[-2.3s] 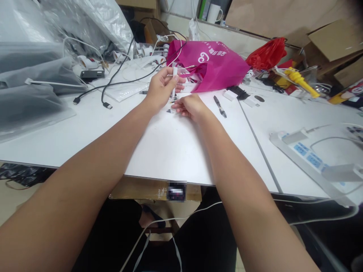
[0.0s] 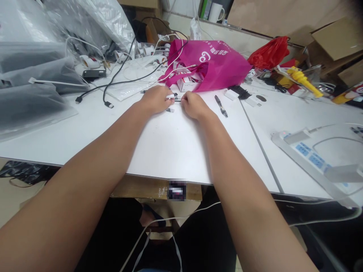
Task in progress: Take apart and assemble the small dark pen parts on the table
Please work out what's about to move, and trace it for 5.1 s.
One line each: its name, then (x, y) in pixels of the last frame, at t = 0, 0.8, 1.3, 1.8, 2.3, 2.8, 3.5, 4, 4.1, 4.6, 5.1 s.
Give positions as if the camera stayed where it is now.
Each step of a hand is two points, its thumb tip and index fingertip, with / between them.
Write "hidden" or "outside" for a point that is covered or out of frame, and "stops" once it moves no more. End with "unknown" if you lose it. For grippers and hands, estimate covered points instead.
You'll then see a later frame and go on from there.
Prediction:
white pen barrel: (170, 97) (179, 86) (177, 84) (157, 68) (133, 56) (148, 67) (176, 85) stops
thin dark pen refill: (178, 100) (189, 85) (182, 82) hidden hidden hidden hidden hidden hidden hidden hidden
small pen tip section: hidden hidden hidden hidden hidden hidden (202, 86) (187, 88) (186, 88) (188, 84) (186, 83)
left hand: (173, 101)/(172, 103) (179, 87)/(179, 94) (178, 85)/(179, 89) (160, 70)/(162, 76) (136, 58)/(141, 67) (149, 69)/(153, 75) (176, 86)/(176, 90) (176, 90)/(176, 95) (177, 90)/(177, 94) stops
right hand: (181, 100)/(180, 102) (198, 72)/(196, 86) unknown

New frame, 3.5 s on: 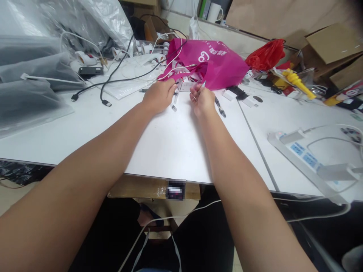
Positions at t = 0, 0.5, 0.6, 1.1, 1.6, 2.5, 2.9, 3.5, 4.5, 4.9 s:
small pen tip section: (201, 86) (187, 87) (186, 87) (188, 83) (186, 82) (182, 85) stops
left hand: (176, 85)/(176, 89) (176, 89)/(176, 94) (177, 90)/(176, 93) (177, 89)/(177, 93) (176, 90)/(178, 91) (178, 90)/(179, 93) (179, 92)/(179, 92) (179, 90)/(179, 89) (180, 92)/(179, 91) (181, 93)/(180, 92)
right hand: (200, 86)/(198, 85) (189, 78)/(190, 80) (187, 75)/(188, 81) (196, 75)/(194, 81) (188, 71)/(189, 79) (180, 73)/(181, 88) (178, 75)/(184, 90) (181, 74)/(185, 88) (181, 75)/(184, 90) (179, 77)/(185, 92)

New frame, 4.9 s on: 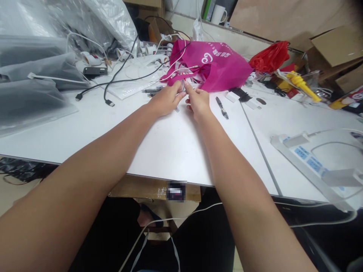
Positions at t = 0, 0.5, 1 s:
right hand: (183, 78)/(187, 93) (181, 75)/(189, 92) (190, 84)/(189, 85)

